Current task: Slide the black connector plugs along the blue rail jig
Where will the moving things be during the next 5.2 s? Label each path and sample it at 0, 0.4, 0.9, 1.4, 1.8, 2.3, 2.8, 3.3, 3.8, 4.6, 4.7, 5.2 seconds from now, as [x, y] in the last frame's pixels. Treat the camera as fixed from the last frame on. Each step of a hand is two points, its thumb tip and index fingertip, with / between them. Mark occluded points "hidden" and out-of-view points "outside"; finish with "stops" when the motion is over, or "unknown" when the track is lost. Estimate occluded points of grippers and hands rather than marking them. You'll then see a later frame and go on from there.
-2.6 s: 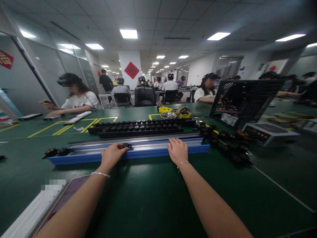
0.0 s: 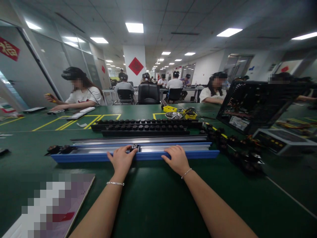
black connector plug: [134, 147] [137, 148] [138, 147] [139, 150] [139, 150] [140, 148] [141, 147] [142, 147] [143, 146] [144, 146] stops
left hand: [135, 149]/[132, 148] [137, 149]/[135, 148] [137, 150]/[134, 148] [136, 154]/[134, 149] [137, 154]/[135, 149] [137, 152]/[136, 148] [138, 152]/[138, 148] [139, 152]/[138, 148] stops
right hand: [163, 155]/[164, 152] [167, 153]/[168, 153] [168, 154]/[168, 153] [171, 160]/[168, 151] [172, 161]/[169, 151] [169, 153]/[167, 151] [169, 152]/[167, 151] [167, 153]/[164, 149] [152, 151]/[147, 147] [148, 154]/[145, 151] stops

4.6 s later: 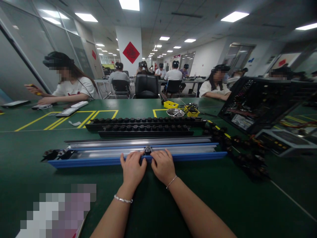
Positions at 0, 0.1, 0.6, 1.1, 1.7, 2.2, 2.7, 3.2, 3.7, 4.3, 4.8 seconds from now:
black connector plug: [148, 150] [148, 150] [149, 151] [149, 150] [151, 150] [152, 150] [153, 150] [154, 149] [155, 149] stops
right hand: [153, 159]/[149, 155] [153, 159]/[149, 155] [154, 160]/[150, 155] [155, 160]/[151, 155] [157, 160]/[152, 155] [157, 159]/[153, 155] [157, 159]/[154, 155] [158, 159]/[154, 155] [159, 158]/[155, 155] [160, 158]/[157, 155] [158, 155]/[160, 149]

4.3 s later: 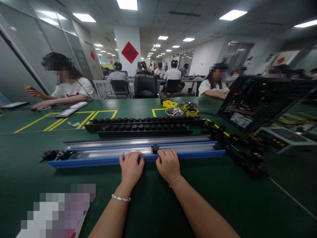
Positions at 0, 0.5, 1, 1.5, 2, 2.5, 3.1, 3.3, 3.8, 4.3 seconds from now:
black connector plug: [156, 149] [157, 149] [158, 149] [159, 149] [160, 149] [161, 149] [163, 149] [163, 148] stops
right hand: [159, 157]/[156, 154] [157, 154]/[159, 149] [156, 150]/[159, 146] [158, 150]/[160, 145] [159, 150]/[161, 147] [160, 150]/[162, 147] [161, 149]/[164, 147] [162, 150]/[164, 147] [163, 149]/[165, 148] [165, 149]/[167, 148]

